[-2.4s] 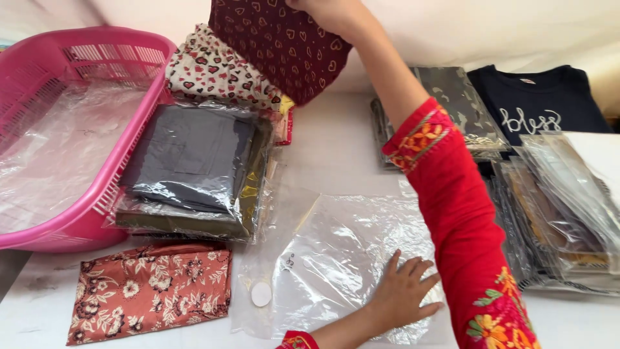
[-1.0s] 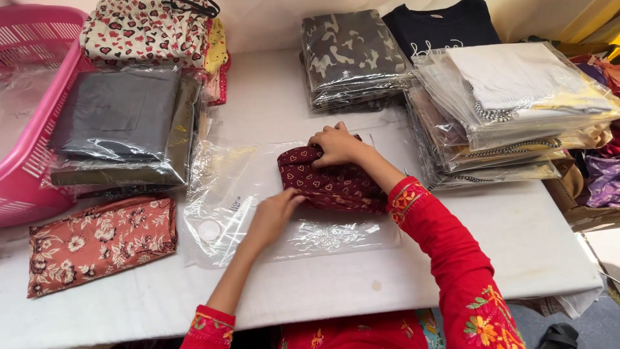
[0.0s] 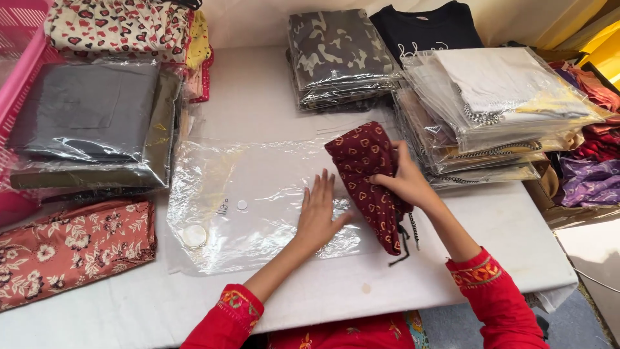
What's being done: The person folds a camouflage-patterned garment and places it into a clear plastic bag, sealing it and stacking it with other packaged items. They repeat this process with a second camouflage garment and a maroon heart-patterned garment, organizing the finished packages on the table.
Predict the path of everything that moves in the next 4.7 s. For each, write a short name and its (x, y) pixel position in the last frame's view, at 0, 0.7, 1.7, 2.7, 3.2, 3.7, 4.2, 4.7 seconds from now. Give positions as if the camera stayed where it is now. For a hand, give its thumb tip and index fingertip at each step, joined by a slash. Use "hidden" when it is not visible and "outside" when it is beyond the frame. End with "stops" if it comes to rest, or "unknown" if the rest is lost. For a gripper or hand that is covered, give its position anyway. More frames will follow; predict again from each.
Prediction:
maroon heart-patterned garment: (368, 182) (379, 218) (308, 177) (265, 189) (285, 193) (290, 197) (243, 192) (248, 194)
clear plastic bag with round sticker: (266, 206) (256, 198) (246, 194) (247, 193) (268, 196) (290, 204) (287, 205) (293, 215)
left hand: (344, 197)/(328, 171) (319, 205)/(324, 176) (327, 217)/(315, 179) (327, 214)/(308, 172) (348, 235)/(354, 204) (349, 242)/(345, 190) (354, 263)/(355, 208) (343, 256)/(328, 210)
right hand: (373, 179)/(388, 146) (363, 210)/(360, 174) (301, 210)/(290, 176) (276, 206)/(267, 184) (305, 211)/(291, 193) (335, 232)/(324, 219) (280, 228)/(264, 189) (328, 163)/(317, 152)

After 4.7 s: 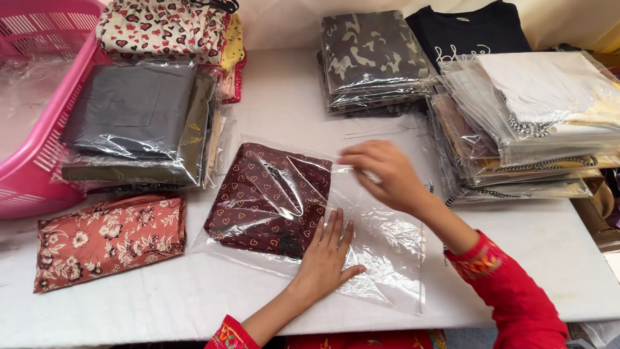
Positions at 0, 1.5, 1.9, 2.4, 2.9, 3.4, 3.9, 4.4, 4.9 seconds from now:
maroon heart-patterned garment: (271, 200) (297, 198) (302, 198) (295, 201) (294, 195) (279, 156) (318, 166) (290, 159) (278, 119)
clear plastic bag with round sticker: (315, 221) (297, 200) (300, 201) (294, 203) (292, 195) (275, 154) (319, 169) (288, 160) (278, 122)
left hand: (364, 267)/(350, 219) (269, 284)/(271, 270) (270, 248)/(240, 228) (298, 230)/(287, 196) (289, 251)/(300, 222) (288, 200)/(307, 174) (286, 184)/(271, 182) (284, 181)/(256, 151) (286, 165)/(262, 127)
right hand: (353, 171)/(341, 161) (374, 198)/(369, 199) (367, 187)/(365, 192) (323, 207)/(312, 172) (326, 219)/(316, 173) (308, 172)/(306, 140) (347, 180)/(344, 179) (325, 213)/(333, 166) (304, 164)/(312, 130)

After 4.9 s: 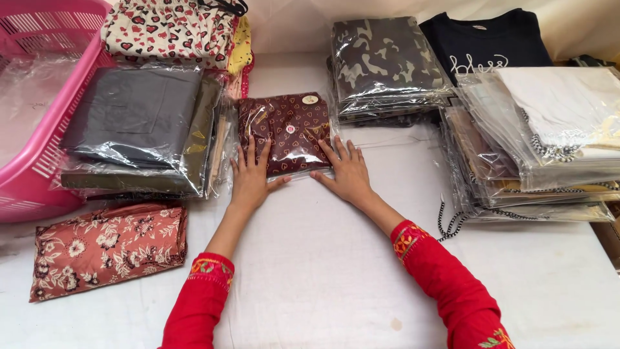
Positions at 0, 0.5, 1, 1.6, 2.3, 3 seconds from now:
maroon heart-patterned garment: (285, 132) (285, 125) (285, 95) (283, 98) (280, 87) (277, 86)
clear plastic bag with round sticker: (284, 134) (284, 127) (285, 97) (281, 100) (280, 89) (276, 89)
left hand: (291, 179)/(267, 138) (279, 170)/(282, 138) (280, 140)/(277, 105) (256, 104)/(240, 95) (260, 87)/(259, 75) (272, 84)/(248, 73)
right hand: (309, 178)/(319, 143) (317, 179)/(332, 143) (317, 136)/(294, 109) (291, 134)/(292, 107) (277, 118)/(284, 90) (290, 78)/(303, 65)

